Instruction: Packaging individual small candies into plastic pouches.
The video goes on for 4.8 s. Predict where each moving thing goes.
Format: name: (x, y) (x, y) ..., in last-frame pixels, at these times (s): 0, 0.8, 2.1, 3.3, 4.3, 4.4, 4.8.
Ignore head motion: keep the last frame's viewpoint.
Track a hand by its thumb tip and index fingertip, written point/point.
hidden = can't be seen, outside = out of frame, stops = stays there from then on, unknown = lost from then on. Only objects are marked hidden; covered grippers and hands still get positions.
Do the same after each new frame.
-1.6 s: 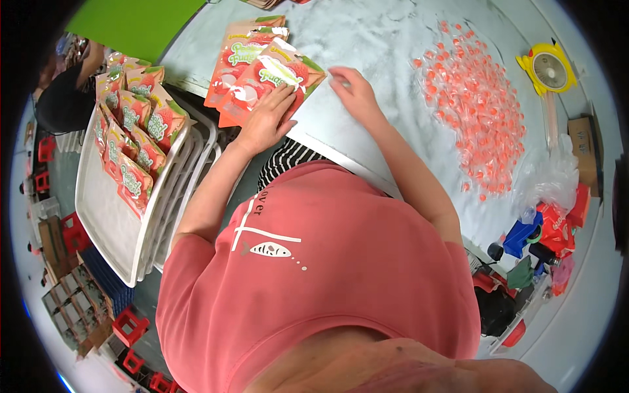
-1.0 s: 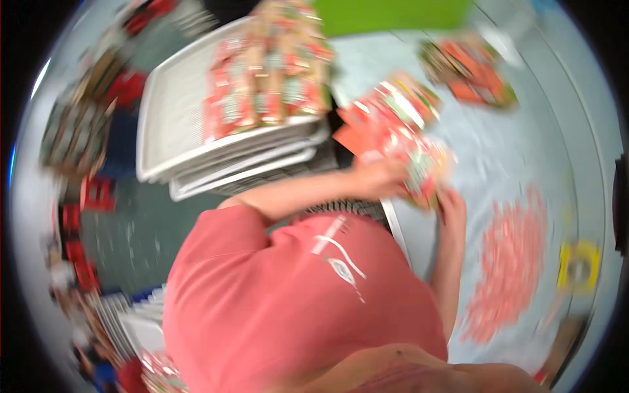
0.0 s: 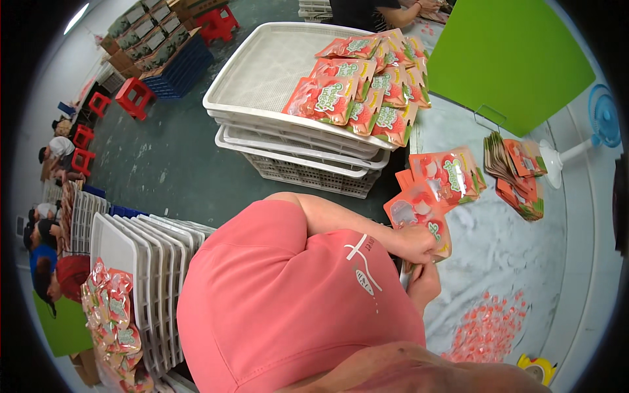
orange printed candy pouch: (419, 222) (419, 230) (413, 239) (398, 267) (398, 251) (400, 250) (379, 249)
left hand: (424, 256)/(420, 252) (424, 270)/(423, 263) (412, 295)/(430, 280) (414, 274)/(417, 275) (410, 244)/(405, 242) (408, 242)/(406, 242) (393, 248)/(398, 247)
right hand: (423, 262)/(424, 261) (427, 267)/(430, 255) (430, 265)/(430, 257) (412, 289)/(413, 279) (482, 307)/(492, 309) (481, 308)/(490, 310) (457, 297)/(464, 296)

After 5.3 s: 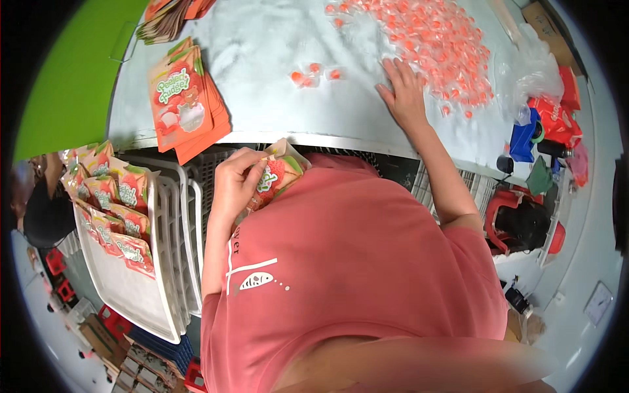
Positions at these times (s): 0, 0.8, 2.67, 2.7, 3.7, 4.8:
small bunch of wrapped orange candies: (313, 76) (313, 76) (313, 76) (313, 76) (283, 73) (293, 79)
left hand: (263, 163)/(265, 156) (265, 163)/(267, 157) (271, 168)/(276, 160) stops
right hand: (378, 86)/(384, 63) (320, 25)/(318, 10) (342, 57)/(344, 41) (342, 59)/(344, 42) (316, 90)/(317, 76) (334, 89)/(333, 67)

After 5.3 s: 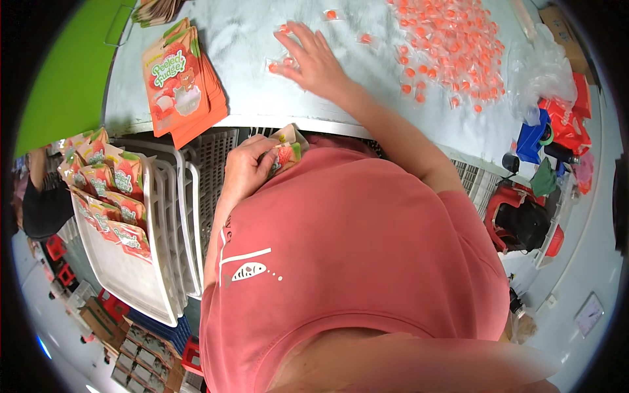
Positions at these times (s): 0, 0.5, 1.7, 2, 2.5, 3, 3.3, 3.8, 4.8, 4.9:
small bunch of wrapped orange candies: (290, 57) (254, 54) (261, 49) stops
small bunch of wrapped orange candies: hidden hidden hidden hidden (378, 47) (375, 47) (351, 32) (282, 22) (287, 25) (287, 25)
right hand: (276, 69)/(277, 36) (253, 69)/(247, 39) (407, 64)/(409, 55) (399, 58)/(402, 45) (409, 72)/(415, 64) (376, 61)/(382, 40) (336, 39)/(353, 17) (269, 30)/(272, 10) (371, 83)/(381, 63) (331, 81)/(341, 56)

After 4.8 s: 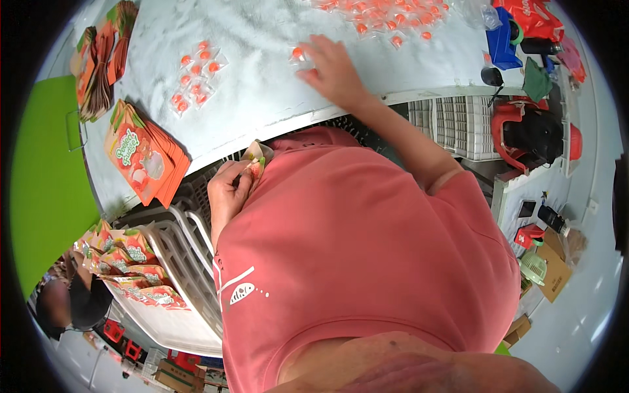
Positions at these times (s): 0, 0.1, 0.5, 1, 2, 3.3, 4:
right hand: (306, 67)/(305, 43) (270, 85)/(265, 57) (243, 59)/(236, 41) (344, 44)/(344, 29) (347, 44)/(337, 31) (341, 67)/(335, 46) (369, 57)/(365, 43)

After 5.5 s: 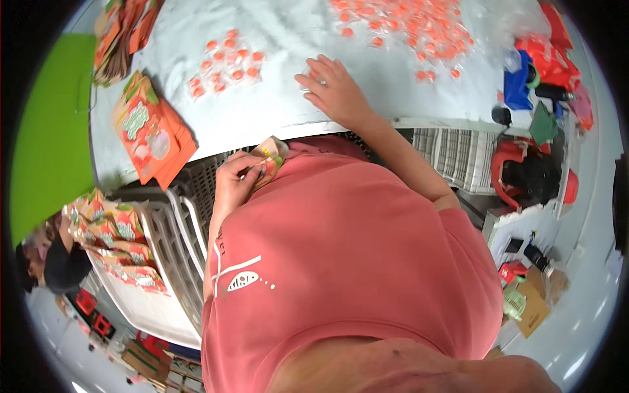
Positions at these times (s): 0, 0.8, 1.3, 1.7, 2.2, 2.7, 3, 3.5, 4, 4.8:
orange printed candy pouch: (267, 161) (261, 155) (258, 155) (258, 156) (257, 156) (258, 156) (258, 155) (258, 156) (258, 156) (223, 179)
handful of wrapped orange candies: (314, 79) hidden hidden hidden (310, 90) (310, 90) (310, 90) (310, 90) (310, 90) (240, 78)
left hand: (259, 167)/(264, 163) (255, 161)/(258, 156) (253, 162)/(255, 156) (253, 162)/(256, 156) (254, 161)/(256, 156) (253, 163)/(256, 156) (254, 162)/(258, 155) (255, 162)/(257, 155) (256, 162)/(258, 157) (217, 180)/(214, 171)
right hand: (310, 95)/(300, 78) (255, 76)/(243, 69) (236, 83)/(228, 81) (229, 81)/(217, 72) (262, 32)/(258, 26) (238, 43)/(243, 39) (247, 54)/(243, 47) (238, 56)/(236, 47) (304, 45)/(303, 35) (243, 103)/(228, 68)

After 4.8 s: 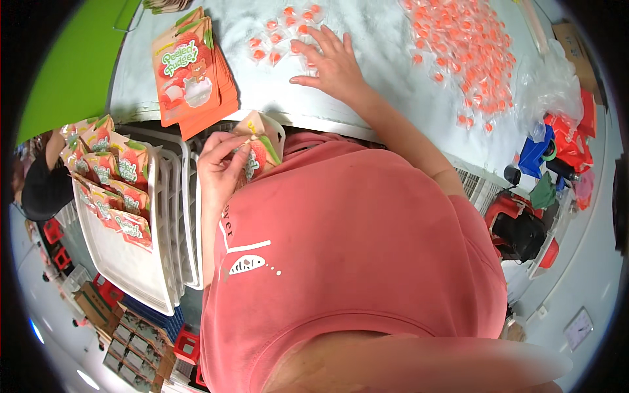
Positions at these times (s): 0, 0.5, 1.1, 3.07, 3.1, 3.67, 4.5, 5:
orange printed candy pouch: (255, 149) (217, 118) (244, 93) (268, 91) (268, 89) (280, 85) (281, 69) (192, 84)
handful of wrapped orange candies: (314, 59) (307, 58) (320, 23) (302, 25) (304, 26) hidden hidden hidden
left hand: (248, 148)/(249, 139) (204, 108)/(201, 96) (234, 79)/(233, 67) (252, 60)/(251, 52) (252, 59)/(251, 52) (263, 66)/(261, 55) (255, 66)/(252, 55) (173, 95)/(162, 84)
right hand: (294, 82)/(294, 43) (293, 71)/(291, 53) (301, 28)/(296, 19) (287, 18)/(279, 17) (288, 18)/(279, 17) outside/(268, 1) outside (282, 38)/(290, 7)

